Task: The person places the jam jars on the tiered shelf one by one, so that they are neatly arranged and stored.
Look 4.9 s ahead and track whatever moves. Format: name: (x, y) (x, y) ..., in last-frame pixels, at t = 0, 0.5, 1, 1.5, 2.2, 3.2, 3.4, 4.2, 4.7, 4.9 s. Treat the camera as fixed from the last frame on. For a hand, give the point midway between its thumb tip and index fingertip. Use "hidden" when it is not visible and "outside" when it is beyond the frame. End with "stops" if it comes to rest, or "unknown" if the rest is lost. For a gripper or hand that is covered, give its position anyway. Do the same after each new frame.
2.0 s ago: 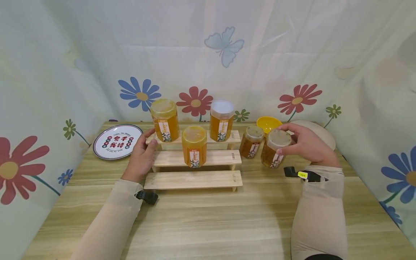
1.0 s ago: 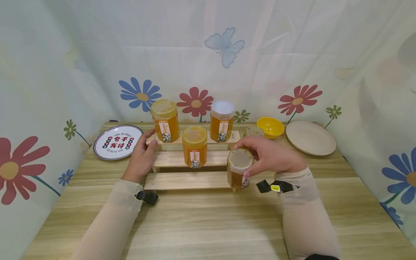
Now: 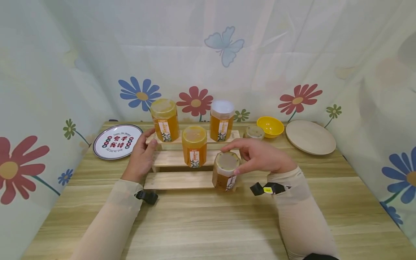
jam jar with pale translucent lid: (226, 171) (213, 173) (206, 175) (199, 177) (190, 179) (181, 179) (180, 178) (168, 176) (164, 172) (164, 172)
right hand: (222, 161) (209, 164) (203, 165) (195, 169) (187, 170) (178, 169) (176, 168) (166, 165) (161, 161) (160, 160)

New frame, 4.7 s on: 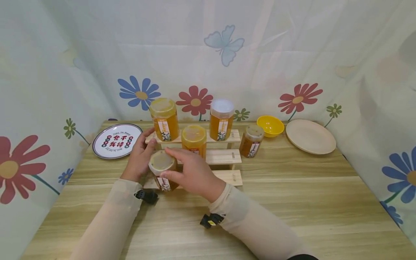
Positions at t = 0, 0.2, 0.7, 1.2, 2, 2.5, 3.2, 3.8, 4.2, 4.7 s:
right hand: (161, 160) (160, 160) (159, 159) (160, 161) (205, 142) (240, 124) (249, 123) (249, 125) (248, 127) (246, 130)

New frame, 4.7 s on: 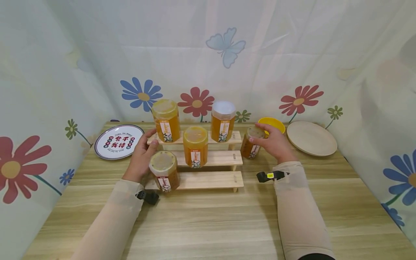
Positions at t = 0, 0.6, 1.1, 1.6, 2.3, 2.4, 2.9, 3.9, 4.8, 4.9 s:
jam jar with speckled translucent lid: (252, 143) (253, 143) (253, 144) (253, 145) (254, 150) (255, 152) (255, 163) (237, 170) (231, 171) (229, 171)
right hand: (247, 131) (248, 133) (249, 134) (249, 136) (247, 139) (247, 141) (245, 152) (230, 160) (222, 161) (221, 160)

